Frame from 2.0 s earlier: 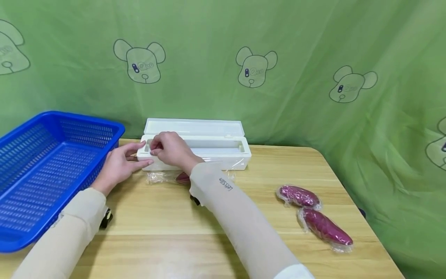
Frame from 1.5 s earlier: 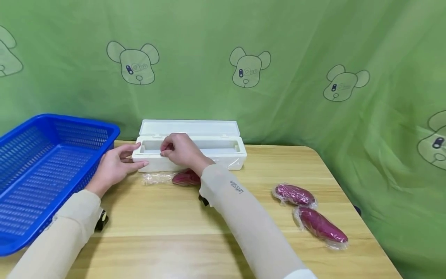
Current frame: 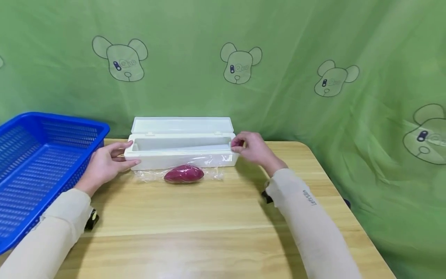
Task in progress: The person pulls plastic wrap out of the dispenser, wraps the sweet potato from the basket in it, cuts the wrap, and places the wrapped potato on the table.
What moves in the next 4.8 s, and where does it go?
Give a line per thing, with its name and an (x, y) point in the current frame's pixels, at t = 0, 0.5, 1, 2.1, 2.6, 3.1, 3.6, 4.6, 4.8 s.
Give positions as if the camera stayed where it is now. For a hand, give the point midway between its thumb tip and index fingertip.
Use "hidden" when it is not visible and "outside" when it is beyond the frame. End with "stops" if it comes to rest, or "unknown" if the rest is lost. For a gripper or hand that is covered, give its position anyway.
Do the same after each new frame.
purple sweet potato in plastic wrap: (184, 174) (184, 174) (184, 174) (184, 174) (184, 174) (187, 184) stops
left hand: (148, 152) (149, 152) (146, 154) (172, 168) (177, 177) (179, 193) (181, 192) (190, 182) (191, 183)
right hand: (240, 148) (246, 149) (244, 158) (235, 165) (236, 171) (230, 194) (221, 191) (209, 190) (209, 182)

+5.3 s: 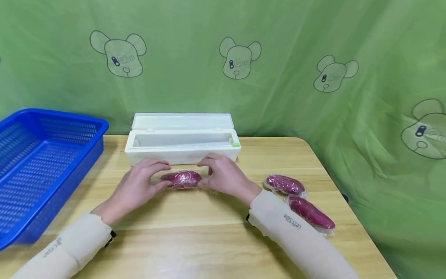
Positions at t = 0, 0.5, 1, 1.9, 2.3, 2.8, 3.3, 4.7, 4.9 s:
right hand: (209, 176) (210, 179) (211, 180) (211, 183) (211, 184) (212, 186) (211, 186) (212, 184) (212, 188)

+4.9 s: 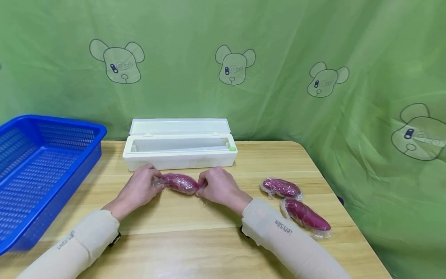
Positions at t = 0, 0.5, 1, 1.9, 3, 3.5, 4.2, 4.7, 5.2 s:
purple sweet potato in plastic wrap: (179, 184) (180, 186) (180, 187) (182, 185) (182, 174) (184, 170) (184, 178) (194, 197) (193, 197)
left hand: (175, 182) (178, 180) (179, 179) (177, 186) (178, 177) (180, 164) (182, 173) (191, 197) (193, 193)
right hand: (209, 191) (207, 200) (207, 201) (213, 188) (207, 170) (210, 167) (211, 175) (221, 190) (220, 186)

